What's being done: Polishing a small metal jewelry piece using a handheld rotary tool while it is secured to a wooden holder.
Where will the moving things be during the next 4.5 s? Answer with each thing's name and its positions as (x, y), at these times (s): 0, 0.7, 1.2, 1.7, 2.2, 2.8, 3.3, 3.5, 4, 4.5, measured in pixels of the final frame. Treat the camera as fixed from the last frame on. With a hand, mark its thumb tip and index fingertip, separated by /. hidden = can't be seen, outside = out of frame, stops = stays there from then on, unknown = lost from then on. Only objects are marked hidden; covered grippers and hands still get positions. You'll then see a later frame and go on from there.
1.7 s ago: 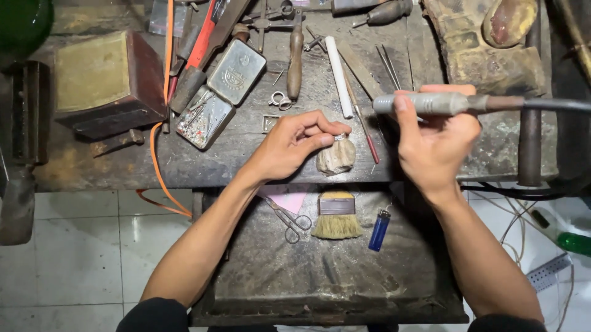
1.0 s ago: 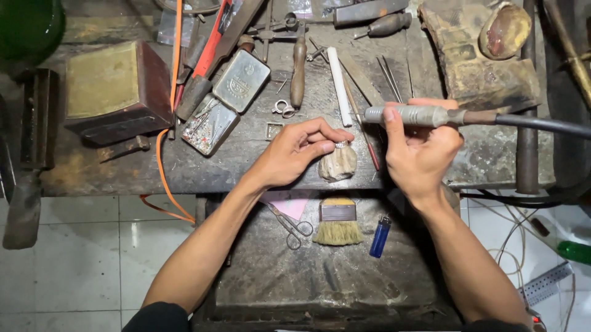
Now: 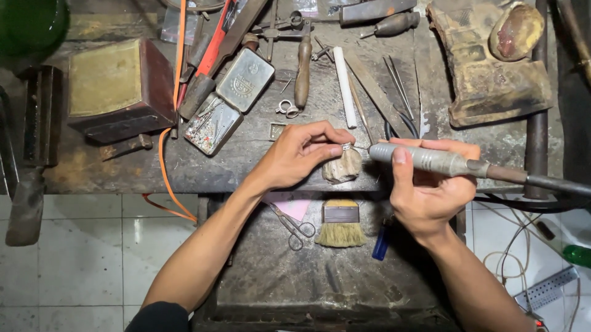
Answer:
right hand: (399, 149)/(428, 144) (382, 149)/(416, 145) (379, 151)/(410, 145) (383, 152)/(411, 146) (404, 154)/(432, 149) (399, 154)/(425, 149) (392, 153)/(420, 147) (381, 152)/(410, 145) (372, 151)/(406, 140) (374, 150)/(404, 142)

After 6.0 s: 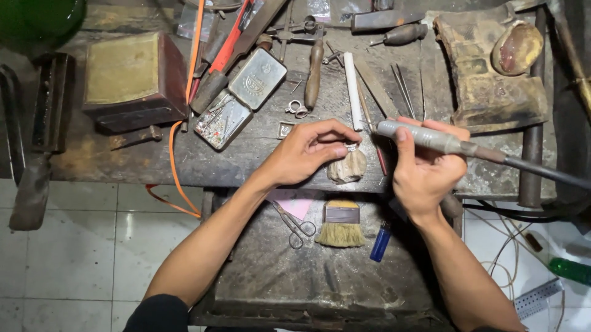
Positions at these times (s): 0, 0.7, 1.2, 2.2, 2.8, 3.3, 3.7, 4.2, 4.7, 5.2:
gray rotary tool handpiece: (427, 138) (432, 165) (429, 164) (429, 169) (422, 177) (439, 145) (426, 133) (432, 142) (439, 161) (434, 163)
small silver ring: (352, 147) (354, 146) (354, 147) (354, 146) (353, 148) (349, 146) (342, 133) (337, 130) (349, 147) (351, 147)
left hand: (347, 150)/(359, 136) (348, 149)/(348, 149) (349, 148)/(347, 152) (350, 149)/(355, 144) (347, 153)/(348, 150) (345, 153)/(352, 140) (337, 131)/(349, 124) (329, 122)/(341, 124) (346, 155)/(356, 132) (342, 152)/(351, 148)
right hand: (400, 123)/(425, 122) (404, 151)/(433, 150) (397, 152)/(424, 151) (384, 152)/(413, 153) (397, 161)/(427, 164) (418, 133)/(442, 132) (406, 123)/(429, 121) (410, 131)/(438, 130) (421, 148)/(445, 148) (413, 151)/(438, 150)

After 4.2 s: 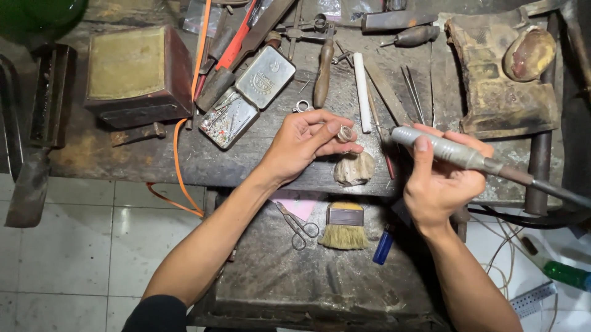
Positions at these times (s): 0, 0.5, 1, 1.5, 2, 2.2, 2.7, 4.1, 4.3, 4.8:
gray rotary tool handpiece: (444, 149) (451, 169) (446, 171) (444, 171) (438, 171) (439, 170) (438, 171) (456, 158) (445, 152) (441, 148)
small silver ring: (346, 134) (358, 151) stops
left hand: (339, 126)/(350, 127) (355, 159)/(365, 136) (351, 156)/(359, 152) (354, 155)/(354, 154) (353, 156)/(353, 155) (352, 155)/(350, 156) (353, 156)/(347, 156) (351, 154)/(353, 153) (350, 154)/(356, 153) (351, 155)/(358, 150)
right hand: (422, 137)/(450, 137) (433, 155)/(457, 156) (424, 158)/(450, 157) (421, 156)/(450, 158) (404, 157)/(430, 155) (402, 157)/(429, 158) (401, 157)/(430, 156) (433, 145)/(461, 144) (421, 141)/(446, 138) (417, 136)/(441, 135)

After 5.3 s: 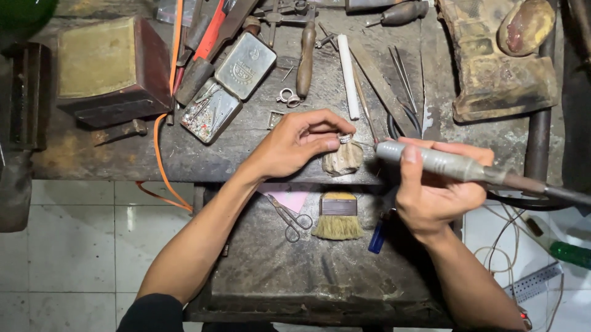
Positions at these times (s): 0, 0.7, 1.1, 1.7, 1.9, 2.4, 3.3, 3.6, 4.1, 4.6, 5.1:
gray rotary tool handpiece: (438, 162) (423, 165) (418, 166) (420, 157) (424, 150) (438, 128) (430, 128) (425, 127) (437, 155) (430, 149) (429, 144)
left hand: (339, 142)/(351, 133) (341, 143)/(335, 147) (340, 143)/(334, 147) (343, 142)/(333, 145) (343, 142)/(331, 150) (339, 144)/(342, 142) (339, 146)/(347, 135) (339, 145)/(349, 134) (339, 144)/(347, 135) (341, 143)/(339, 145) (344, 144)/(346, 140)
right hand: (412, 146)/(438, 145) (386, 150)/(423, 150) (375, 153)/(417, 150) (376, 146)/(414, 141) (384, 143)/(416, 138) (414, 118)/(440, 116) (406, 113)/(432, 113) (399, 112)/(426, 111) (413, 140)/(445, 142) (395, 137)/(427, 135) (386, 134)/(418, 130)

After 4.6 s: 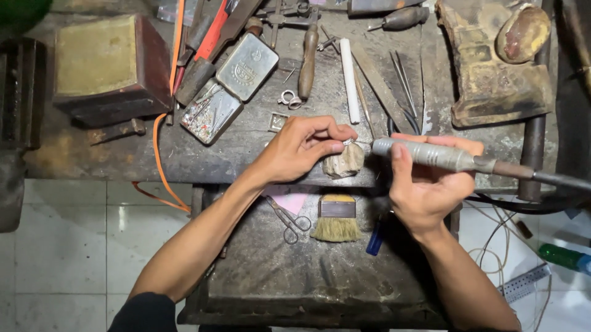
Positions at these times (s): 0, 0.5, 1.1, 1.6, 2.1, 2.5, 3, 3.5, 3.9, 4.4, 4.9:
gray rotary tool handpiece: (430, 155) (430, 150) (429, 151) (441, 159) (430, 157) (431, 154) (429, 156) (447, 157) (437, 139) (446, 157) (439, 161)
left hand: (342, 147)/(340, 149) (345, 148)/(347, 145) (343, 148)/(345, 145) (338, 148)/(341, 146) (342, 149)/(348, 142) (342, 149)/(347, 144) (343, 149)/(348, 143) (339, 147)/(348, 138) (341, 139)/(351, 131) (339, 136)/(350, 136) (342, 152)/(345, 143)
right hand: (396, 142)/(427, 141) (387, 140)/(419, 136) (384, 141)/(413, 138) (408, 145)/(438, 142) (386, 143)/(411, 142) (382, 141)/(409, 140) (389, 142)/(414, 142) (422, 143)/(451, 144) (410, 130)/(439, 128) (420, 144)/(452, 145) (415, 148)/(444, 149)

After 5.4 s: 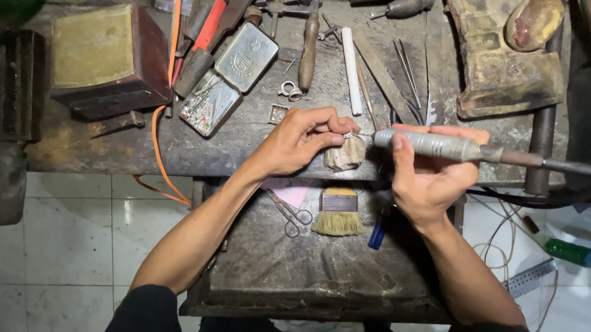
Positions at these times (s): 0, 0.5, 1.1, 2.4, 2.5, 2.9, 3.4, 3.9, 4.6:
gray rotary tool handpiece: (435, 145) (435, 142) (435, 142) (452, 159) (452, 157) (449, 156) stops
small silver ring: (348, 135) (349, 137) (349, 138) (348, 129) (347, 127) (343, 124) (338, 125) (342, 127) (353, 135)
left hand: (343, 141)/(337, 143) (345, 140)/(344, 139) (345, 141)/(344, 138) (344, 134)/(349, 119) (342, 131)/(338, 129) (336, 119)/(327, 127) (332, 113)/(324, 124) (335, 120)/(341, 120) (347, 141)/(350, 137)
right hand: (398, 135)/(433, 131) (387, 130)/(418, 129) (385, 130)/(414, 131) (430, 144)/(462, 145) (430, 144)/(461, 144) (426, 144)/(457, 144) (424, 144)/(454, 143) (424, 145)/(454, 143) (420, 141)/(452, 141)

